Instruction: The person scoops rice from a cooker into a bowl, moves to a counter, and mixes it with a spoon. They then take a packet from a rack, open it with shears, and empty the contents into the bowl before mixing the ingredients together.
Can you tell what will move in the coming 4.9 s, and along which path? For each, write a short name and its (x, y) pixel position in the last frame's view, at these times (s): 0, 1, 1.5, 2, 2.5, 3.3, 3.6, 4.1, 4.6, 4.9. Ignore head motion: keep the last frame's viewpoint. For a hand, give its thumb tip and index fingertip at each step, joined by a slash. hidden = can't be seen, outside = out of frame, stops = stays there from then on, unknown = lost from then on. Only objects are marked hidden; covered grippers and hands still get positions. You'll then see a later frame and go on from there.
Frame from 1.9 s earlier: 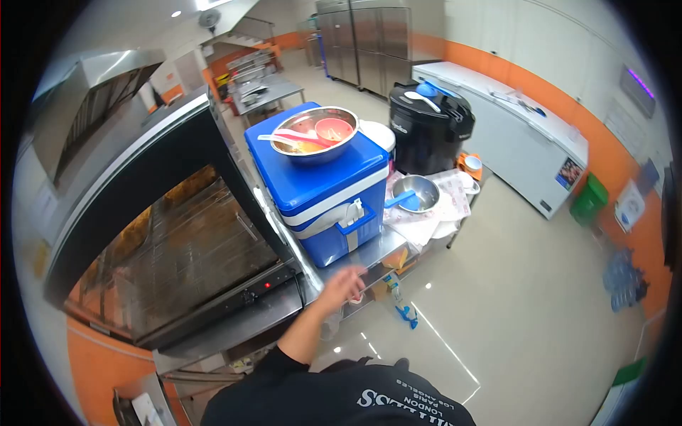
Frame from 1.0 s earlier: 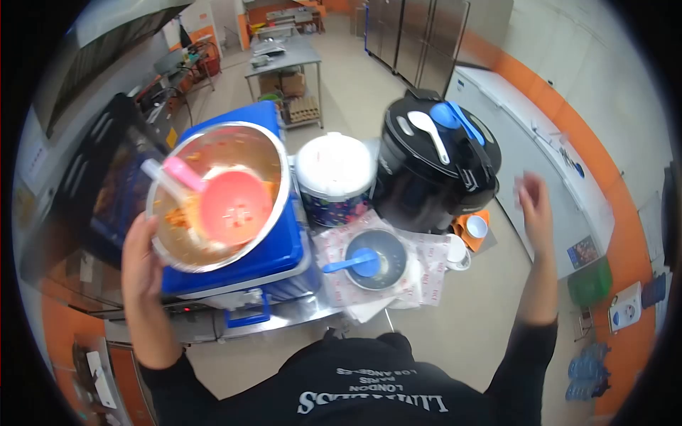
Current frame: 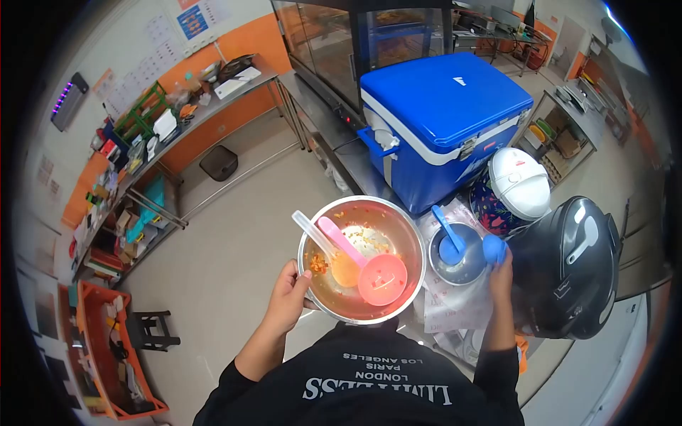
large steel mixing bowl: (361, 260) (369, 290) (420, 288) (428, 346) (403, 422) (443, 407) (469, 381) (480, 369) (493, 360) (496, 354)
pink plastic scoop: (375, 274) (381, 301) (433, 297) (441, 350) (415, 421) (451, 402) (475, 378) (486, 363) (500, 356) (504, 351)
translucent stained rice spoon: (332, 256) (340, 289) (395, 292) (407, 358) outside (438, 421) (464, 397) (477, 386) (483, 376) (485, 369)
white rice paddle: (585, 236) (586, 234) (581, 287) (565, 293) (544, 282) hidden hidden hidden (590, 283) (553, 286)
black hinged rice cooker lid: (584, 261) (584, 261) (584, 261) (581, 260) (565, 262) (592, 183) (597, 158) (591, 160) (612, 202) (612, 202)
left hand: (305, 268)/(311, 266) (313, 297)/(320, 295) (368, 305)/(372, 303) (387, 383)/(387, 374) outside outside (464, 411)/(451, 406) (482, 397)/(459, 392) (484, 392)/(461, 383) (485, 386)/(464, 374)
right hand: (500, 258)/(511, 242) (582, 236)/(596, 217) (588, 310)/(595, 283) (579, 313)/(583, 290) (548, 300)/(553, 280) (648, 184)/(635, 163) (653, 157)/(645, 152) (649, 167)/(641, 163) (607, 277)/(607, 271) (562, 280)/(565, 275)

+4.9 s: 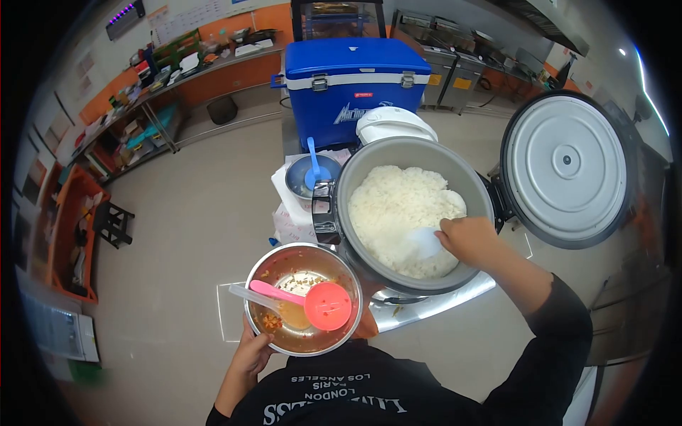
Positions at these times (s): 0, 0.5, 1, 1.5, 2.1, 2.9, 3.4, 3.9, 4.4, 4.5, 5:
large steel mixing bowl: (304, 298) (302, 298) (305, 301) (301, 300) (296, 300) (294, 305) (293, 303) stops
pink plastic scoop: (319, 304) (318, 303) (320, 308) (317, 306) (311, 306) (308, 310) stops
translucent stained rice spoon: (278, 307) (276, 304) (276, 307) (275, 308) (270, 308) (268, 312) stops
white rice paddle: (428, 242) (409, 239) (410, 234) (392, 203) (393, 181) (405, 196) (391, 204) (409, 205) (424, 210) (394, 186) (407, 213)
right hand: (441, 231)/(453, 231) (424, 227)/(436, 227) (441, 229)/(433, 222) (412, 204)/(418, 200) (406, 208)/(413, 198) (425, 201)/(429, 198) (411, 200)/(422, 199) (423, 202)/(428, 205) (428, 206)/(440, 209) (419, 205)/(429, 207) (419, 212)/(428, 213)

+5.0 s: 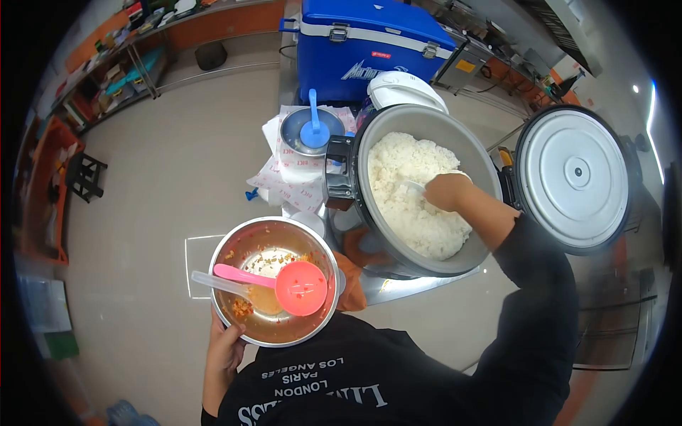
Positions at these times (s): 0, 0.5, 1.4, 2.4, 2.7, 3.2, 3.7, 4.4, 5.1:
large steel mixing bowl: (274, 281) (278, 283) (281, 283) (283, 285) (282, 284) (280, 284) (275, 285) (277, 287) (288, 293)
pink plastic scoop: (292, 286) (296, 290) (300, 289) (304, 293) (302, 292) (300, 288) (295, 286) (299, 294) (306, 300)
translucent stained rice spoon: (247, 292) (249, 292) (253, 292) (254, 290) (253, 289) (253, 291) (248, 292) (248, 294) (261, 315)
white rice paddle: (416, 189) (465, 176) (408, 201) (419, 144) (414, 151) (379, 177) (435, 180) (431, 167) (427, 156)
right hand: (430, 190)/(438, 192) (477, 194)/(478, 197) (432, 191)/(446, 193) (428, 136)/(434, 140) (419, 141)/(424, 146) (394, 171)/(397, 177) (455, 174)/(447, 180) (324, 252)/(317, 245) (440, 149)/(444, 150)

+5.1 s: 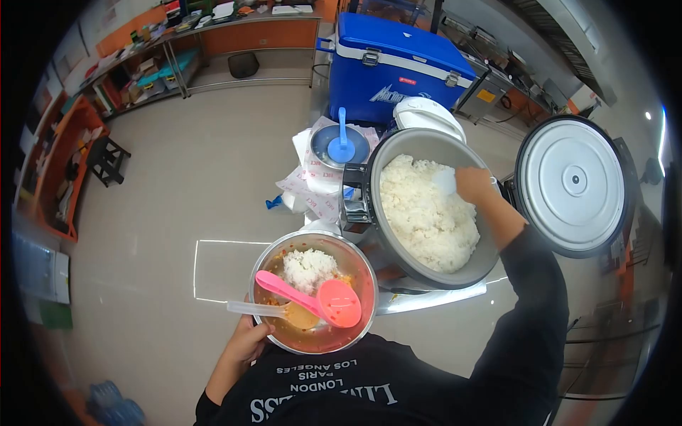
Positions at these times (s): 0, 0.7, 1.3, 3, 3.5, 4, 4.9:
large steel mixing bowl: (313, 293) (321, 294) (311, 292) (301, 284) (269, 278) (279, 299) (169, 312)
pink plastic scoop: (329, 301) (335, 304) (329, 301) (319, 293) (290, 283) (300, 301) (182, 316)
translucent stained rice spoon: (285, 312) (289, 311) (283, 312) (272, 307) (249, 310) (263, 333) (164, 338)
white rice paddle: (448, 180) (400, 184) (440, 204) hidden hidden hidden (415, 154)
black hinged rice cooker lid: (573, 186) (573, 186) (573, 186) (573, 186) (573, 186) (573, 184) (456, 185)
left hand: (272, 326)/(264, 289) (276, 324)/(270, 286) (270, 327)/(264, 292) (262, 325)/(253, 289) (245, 331)/(227, 293) (256, 354)/(236, 321) (160, 352)/(147, 324)
right hand: (459, 174)/(463, 175) (411, 178)/(414, 184) (454, 191)/(453, 199) (606, 221)/(606, 200) (622, 207)/(621, 198) (620, 197)/(622, 189) (430, 180)/(429, 154)

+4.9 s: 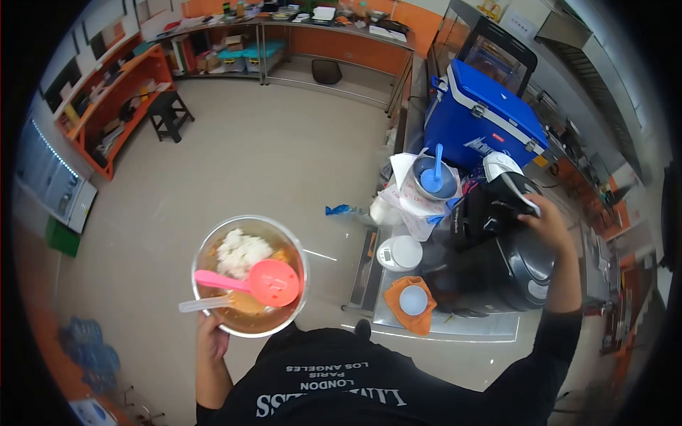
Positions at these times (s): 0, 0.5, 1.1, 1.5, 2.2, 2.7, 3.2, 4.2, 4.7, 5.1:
large steel mixing bowl: (249, 276) (225, 239) (267, 140) (309, 103) (345, 65) (340, 40) (354, 39) (361, 30) stops
pink plastic scoop: (264, 283) (234, 244) (277, 138) (317, 97) (345, 53) (352, 20) (364, 28) (354, 21) (340, 24) (345, 28)
translucent stained rice spoon: (231, 301) (203, 255) (249, 139) (295, 97) (333, 56) (335, 34) (349, 33) (359, 24) (359, 30) (362, 33)
white rice paddle: (520, 194) (502, 187) hidden hidden hidden hidden hidden hidden hidden hidden
black hinged rice cooker lid: (524, 229) (531, 249) (541, 281) (541, 281) hidden hidden hidden hidden hidden hidden
left hand: (222, 315)/(211, 281) (190, 266)/(190, 238) (237, 139)/(239, 130) (289, 96)/(286, 93) (329, 54)/(331, 54) (332, 33)/(329, 35) (346, 33)/(344, 34) (354, 22)/(355, 25) (344, 27)/(344, 28) (348, 30)/(348, 32)
right hand: (526, 215)/(528, 196) (502, 211)/(512, 187) (431, 201)/(447, 196) (361, 93)/(362, 89) (338, 46)/(342, 45) (360, 18)/(361, 18) (376, 28)/(375, 28) (357, 24)/(355, 25) (359, 27)/(361, 27) (371, 31)/(372, 30)

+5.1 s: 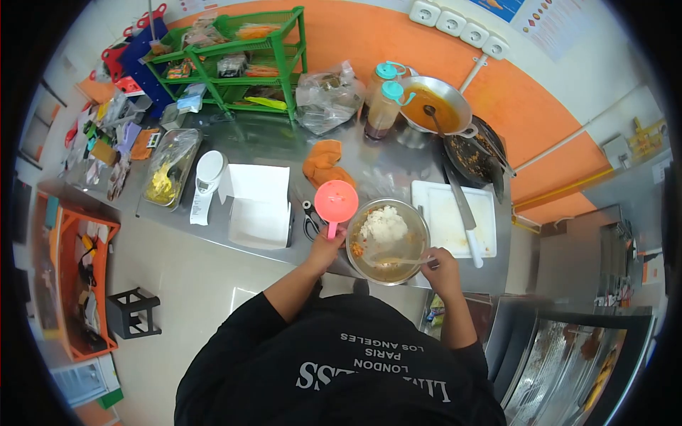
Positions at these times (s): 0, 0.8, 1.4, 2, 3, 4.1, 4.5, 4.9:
pink plastic scoop: (336, 204) (339, 217) (338, 219) (338, 220) (337, 212) (335, 217) (339, 221) (339, 221)
translucent stained rice spoon: (392, 261) (390, 237) (394, 251) (407, 239) (378, 260) (408, 270) (394, 261) (389, 262)
left hand: (345, 229)/(346, 229) (347, 242)/(345, 242) (346, 244)/(344, 244) (345, 244)/(344, 242) (342, 236)/(341, 234) (343, 241)/(342, 239) stops
right hand: (423, 261)/(427, 250) (403, 241)/(408, 246) (409, 251)/(415, 256) (423, 240)/(426, 244) (403, 267)/(396, 252) (425, 265)/(428, 268) (409, 258)/(412, 274) (397, 262)/(405, 266)

